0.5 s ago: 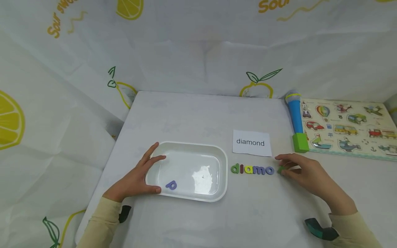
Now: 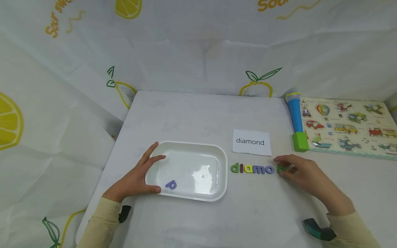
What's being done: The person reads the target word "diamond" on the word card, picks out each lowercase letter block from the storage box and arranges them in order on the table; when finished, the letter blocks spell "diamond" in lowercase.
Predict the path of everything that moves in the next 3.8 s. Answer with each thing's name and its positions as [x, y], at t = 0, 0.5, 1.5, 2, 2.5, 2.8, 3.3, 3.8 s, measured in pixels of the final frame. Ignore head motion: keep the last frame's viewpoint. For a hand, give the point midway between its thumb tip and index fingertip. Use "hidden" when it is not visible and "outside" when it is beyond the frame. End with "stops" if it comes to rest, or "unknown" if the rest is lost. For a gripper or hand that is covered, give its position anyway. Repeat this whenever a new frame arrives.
purple letter d block: [171, 185] [171, 185] [171, 185] [171, 185] [171, 185] [171, 191] [179, 193] [195, 198]
right hand: [283, 169] [279, 168] [205, 178] [181, 186] [174, 189] [174, 192] [181, 192] [195, 193]

